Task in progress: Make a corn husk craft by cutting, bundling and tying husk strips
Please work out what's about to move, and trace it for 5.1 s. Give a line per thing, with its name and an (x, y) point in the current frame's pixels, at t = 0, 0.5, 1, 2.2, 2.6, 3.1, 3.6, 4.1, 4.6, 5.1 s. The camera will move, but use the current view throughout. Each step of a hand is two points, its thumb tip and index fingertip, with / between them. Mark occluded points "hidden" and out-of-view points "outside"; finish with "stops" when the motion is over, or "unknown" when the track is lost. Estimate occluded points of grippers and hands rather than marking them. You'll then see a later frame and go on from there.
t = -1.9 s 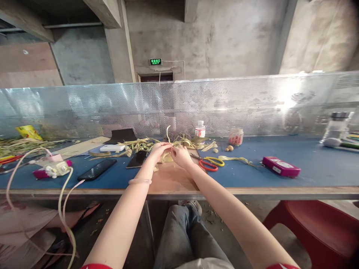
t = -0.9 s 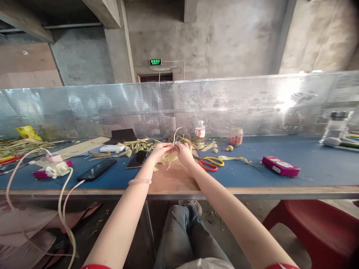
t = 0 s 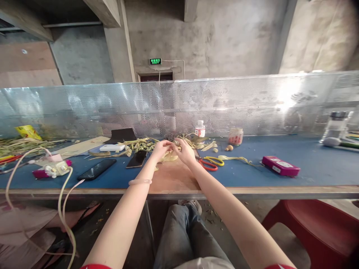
left hand: (174, 146)/(174, 145) (172, 145)/(174, 144) (171, 145)/(173, 145) (177, 154)/(178, 147) (177, 153)/(178, 143) (177, 148)/(177, 145) stops
right hand: (175, 146)/(175, 139) (176, 147)/(175, 148) (177, 148)/(176, 149) (176, 147)/(176, 147) (177, 146)/(176, 146) (176, 149)/(173, 147) (179, 144)/(176, 142) (180, 146)/(177, 146) stops

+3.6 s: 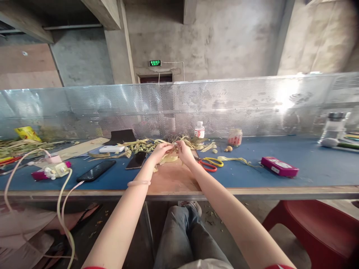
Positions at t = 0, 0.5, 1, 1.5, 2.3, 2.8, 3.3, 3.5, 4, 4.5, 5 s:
right hand: (179, 145)/(175, 143) (179, 147)/(176, 147) (178, 147)/(174, 145) (175, 147)/(176, 147) (175, 146)/(178, 148) (174, 147)/(175, 146) (173, 151)/(172, 147) (173, 151)/(172, 147) stops

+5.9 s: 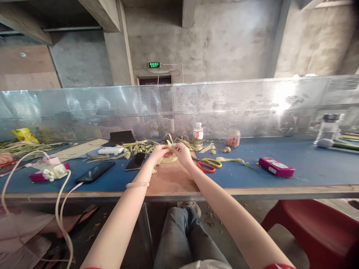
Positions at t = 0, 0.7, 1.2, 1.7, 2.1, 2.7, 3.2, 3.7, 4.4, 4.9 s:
right hand: (172, 148)/(173, 151) (174, 146)/(177, 151) (176, 146)/(177, 144) (176, 144)/(177, 148) (176, 144)/(176, 146) (174, 146)/(175, 146) (172, 150)/(171, 149) (173, 149)/(174, 147) (175, 151)/(177, 151) (175, 150)/(173, 151)

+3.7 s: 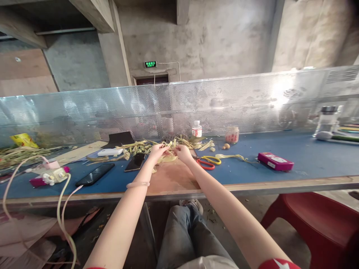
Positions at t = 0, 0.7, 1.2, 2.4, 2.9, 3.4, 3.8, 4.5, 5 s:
left hand: (171, 148)/(168, 149) (174, 149)/(173, 148) (168, 144)/(168, 146) (174, 147)/(173, 148) (173, 147)/(175, 148) (175, 149)/(174, 149) (173, 149)/(172, 151) (176, 157)/(176, 157) (177, 154)/(175, 145)
right hand: (172, 148)/(172, 147) (174, 150)/(175, 150) (174, 149)/(171, 150) (175, 142)/(175, 142) (175, 143)/(174, 145) (175, 144)/(173, 146) (173, 145)/(173, 147) (174, 145)/(175, 143) (177, 146)/(178, 139)

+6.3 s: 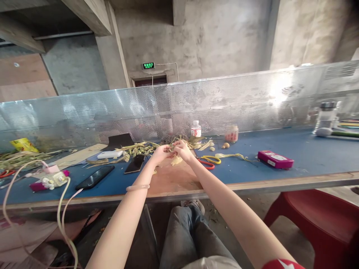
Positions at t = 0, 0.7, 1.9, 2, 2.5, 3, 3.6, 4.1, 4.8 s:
right hand: (175, 149)/(176, 155) (174, 149)/(174, 154) (176, 143)/(175, 146) (174, 144)/(174, 146) (176, 145)/(177, 144) (178, 144)/(179, 142) (176, 145)/(177, 143) (180, 140)/(178, 138) (177, 146)/(178, 153)

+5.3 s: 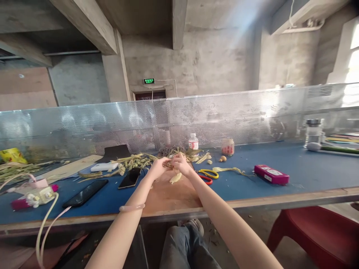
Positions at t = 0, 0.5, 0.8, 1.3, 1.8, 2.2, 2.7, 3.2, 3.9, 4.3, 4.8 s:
corn husk strip bundle: (171, 165) (170, 165) (170, 166) (170, 166) (172, 164) (171, 165) (172, 164) (172, 163) (172, 162) (176, 160) (175, 162)
left hand: (172, 169)/(173, 162) (171, 170)/(173, 164) (170, 170)/(174, 166) (171, 170)/(175, 166) (168, 165)/(172, 161) (169, 164)/(173, 161) (169, 164)/(173, 160) (166, 161)/(169, 159) (163, 160)/(166, 157) (165, 162)/(169, 154) (175, 169)/(171, 153)
right hand: (172, 162)/(172, 168) (171, 163)/(172, 166) (171, 163)/(172, 166) (172, 162)/(174, 166) (179, 153)/(175, 157) (173, 158)/(173, 158) (173, 157)/(174, 157) (177, 154)/(178, 152) (182, 154)/(183, 153) (186, 153)/(187, 153) (180, 154)/(180, 153)

